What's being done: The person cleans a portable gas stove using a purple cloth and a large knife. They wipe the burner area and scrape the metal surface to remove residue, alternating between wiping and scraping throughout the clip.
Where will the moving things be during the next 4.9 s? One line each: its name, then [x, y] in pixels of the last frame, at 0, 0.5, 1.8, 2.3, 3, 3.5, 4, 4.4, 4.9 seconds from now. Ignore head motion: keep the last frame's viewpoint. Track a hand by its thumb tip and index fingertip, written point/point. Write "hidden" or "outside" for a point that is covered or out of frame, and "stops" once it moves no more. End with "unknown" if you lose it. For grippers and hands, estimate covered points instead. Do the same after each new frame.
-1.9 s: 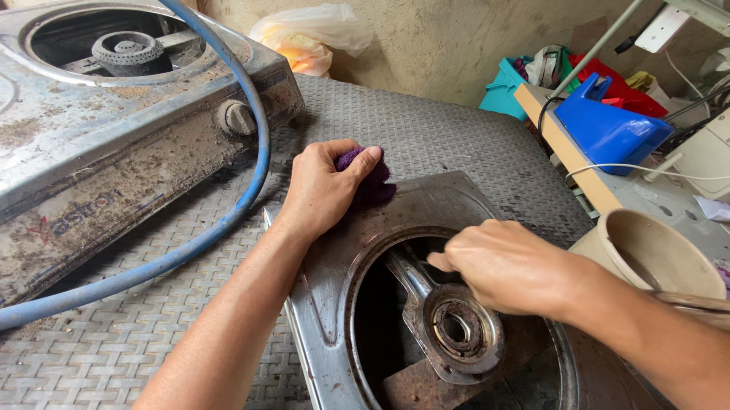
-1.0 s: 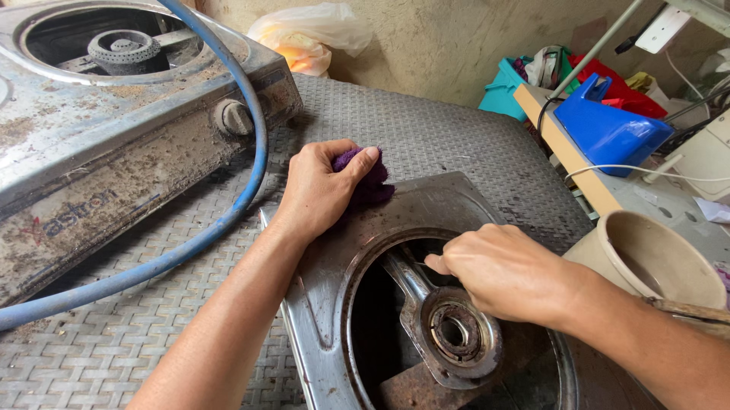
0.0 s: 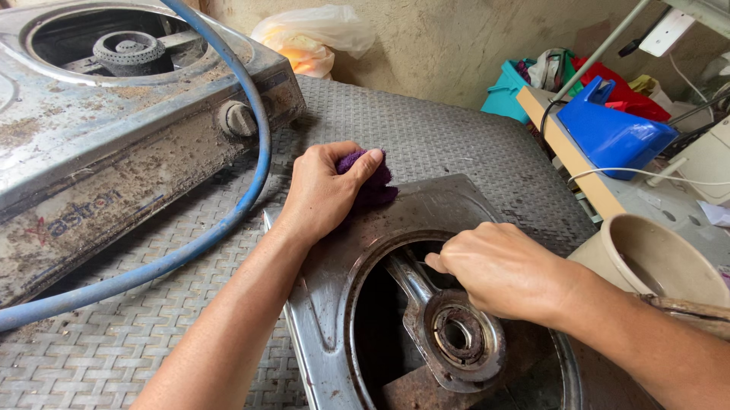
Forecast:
purple cloth: [373, 184] [374, 183] [372, 183] [374, 185] [372, 185] [371, 183] [366, 161] [346, 141] [465, 165]
large knife with wooden handle: [652, 302] [667, 302] [644, 300] [609, 290] [636, 299] [708, 306] outside [391, 349] [387, 344]
left hand: [381, 152]/[372, 167] [379, 151]/[370, 167] [378, 151]/[369, 166] [381, 152]/[372, 166] [380, 153]/[371, 168] [378, 152]/[371, 165] [359, 117]/[356, 144] [323, 85]/[331, 120] [409, 133]/[455, 113]
right hand: [467, 275]/[437, 263] [477, 281]/[448, 271] [456, 266]/[425, 252] [455, 258]/[448, 255] [466, 266]/[423, 249] [507, 281]/[466, 260] [399, 281]/[384, 234] [355, 226]/[375, 197] [430, 156]/[439, 94]

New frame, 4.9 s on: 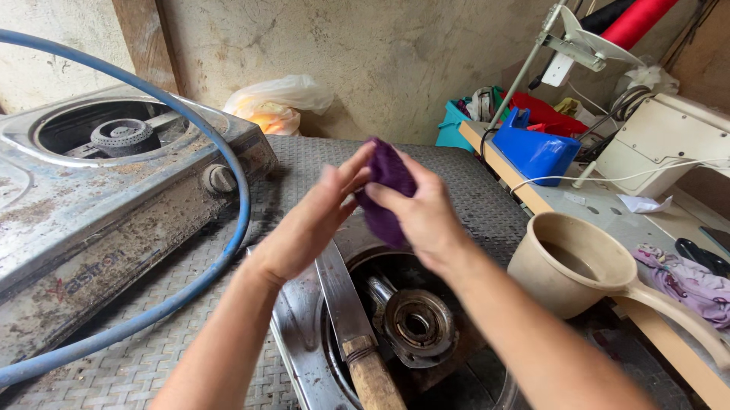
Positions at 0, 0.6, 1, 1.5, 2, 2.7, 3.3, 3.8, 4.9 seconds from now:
purple cloth: [386, 188] [381, 270] [408, 270] [382, 273] [392, 278] [393, 276] [425, 271] [385, 212] [489, 280]
left hand: [332, 172]/[372, 153] [356, 263]/[354, 208] [358, 262]/[354, 210] stops
right hand: [357, 185]/[360, 142] [384, 273]/[375, 267] [405, 265]/[399, 247] [385, 275]/[379, 270] [400, 280]/[384, 273] [400, 276]/[382, 265] [431, 261]/[416, 247] [389, 225]/[381, 205] [487, 303]/[488, 286]

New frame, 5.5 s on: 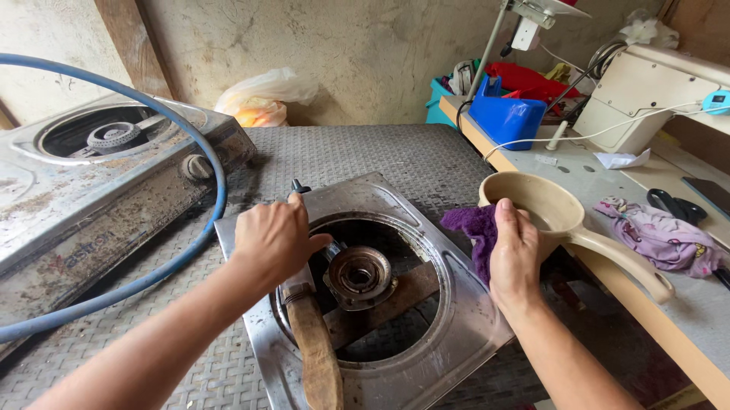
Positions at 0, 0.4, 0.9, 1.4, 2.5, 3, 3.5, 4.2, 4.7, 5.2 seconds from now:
purple cloth: [472, 231] [472, 227] [462, 255] [486, 274] [331, 314] [422, 240] [427, 254] [394, 203] [399, 203] [391, 222]
large knife with wooden handle: [298, 287] [239, 280] [216, 262] [296, 318] [166, 271] [165, 274] [159, 275] [155, 274] stops
single-burner steel gas stove: [359, 277] [359, 277] [359, 277] [363, 280] [339, 248] stops
left hand: [330, 238]/[288, 212] [283, 214]/[278, 213] [323, 218]/[336, 196] [277, 325]/[283, 296] [254, 230]/[264, 218] [256, 235]/[264, 221] [256, 234]/[265, 223] [269, 241]/[262, 232] [271, 245]/[263, 234] [269, 248]/[262, 234]
right hand: [506, 200]/[488, 206] [505, 197]/[490, 210] [461, 270]/[449, 248] [482, 264]/[467, 258] [303, 335]/[297, 328] [422, 249]/[429, 242] [425, 263]/[427, 256] [391, 205]/[401, 192] [401, 208]/[406, 204] [380, 201]/[378, 198]

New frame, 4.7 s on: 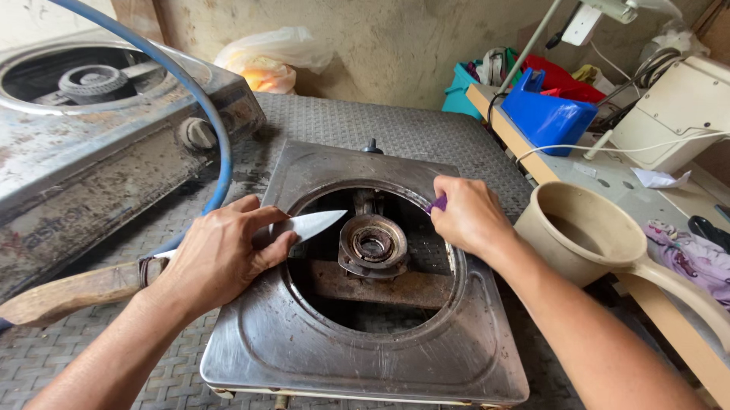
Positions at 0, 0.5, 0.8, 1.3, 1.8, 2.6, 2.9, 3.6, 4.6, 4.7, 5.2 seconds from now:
purple cloth: [438, 204] [425, 224] [479, 282] [360, 163] [320, 167] stops
large knife with wooden handle: [154, 270] [159, 265] [153, 264] [86, 257] [123, 196] [647, 57] [629, 79] [632, 68] [511, 89] [486, 86] [423, 76]
left hand: [298, 239]/[286, 224] [295, 242]/[285, 224] [292, 241]/[284, 221] [233, 174]/[211, 160] [314, 192]/[311, 176] [555, 113]/outside [537, 163]/[525, 158] [514, 201]/[529, 189] [441, 336]/[404, 262] stops
right hand: [438, 209]/[445, 205] [414, 199]/[411, 194] [457, 260]/[455, 252] [340, 122]/[348, 120] [373, 112]/[359, 119] [496, 229]/[493, 232] [478, 246]/[475, 248] [493, 283]/[471, 283] [434, 176]/[427, 181] [428, 177]/[423, 182] [416, 175]/[414, 179]

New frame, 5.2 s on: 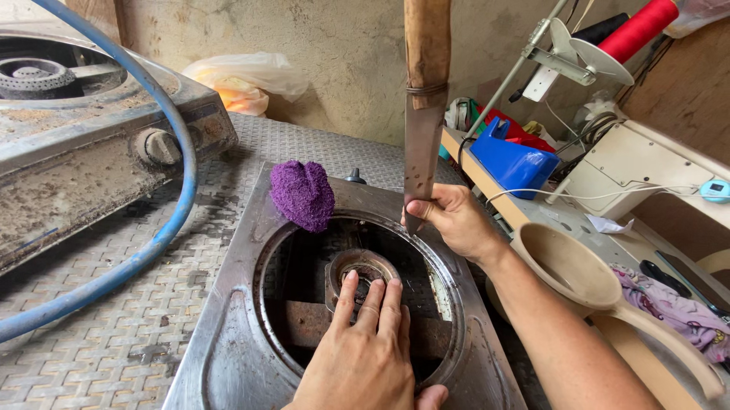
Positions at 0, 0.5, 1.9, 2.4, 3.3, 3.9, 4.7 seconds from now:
large knife with wooden handle: [427, 102] [447, 121] [444, 109] [379, 126] [380, 123] [521, 121] [473, 98]
right hand: [412, 207]/[407, 211] [408, 207]/[403, 209] [407, 211]/[405, 217] [392, 218]/[389, 217] [405, 226]/[400, 224] [449, 218]/[443, 221] [445, 218]/[439, 222]

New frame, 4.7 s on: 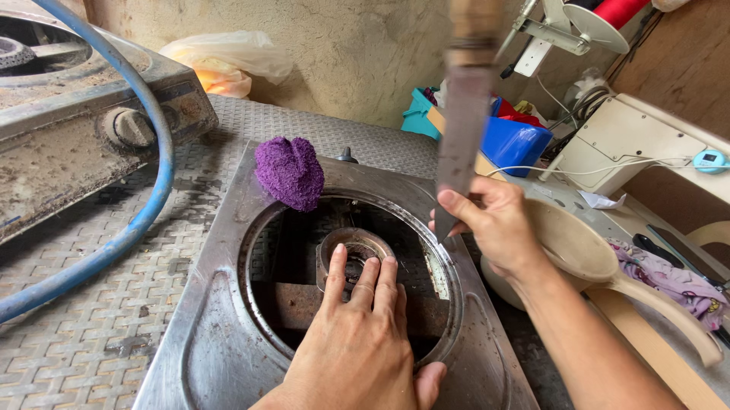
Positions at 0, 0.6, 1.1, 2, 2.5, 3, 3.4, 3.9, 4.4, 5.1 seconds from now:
large knife with wooden handle: [470, 65] [453, 103] [497, 104] [644, 182] [634, 166] [630, 156] [623, 150] stops
right hand: [442, 196]/[435, 201] [445, 225]/[439, 223] [450, 225]/[445, 223] [503, 234]/[496, 233] [501, 234]/[495, 235] [499, 229]/[495, 231] stops

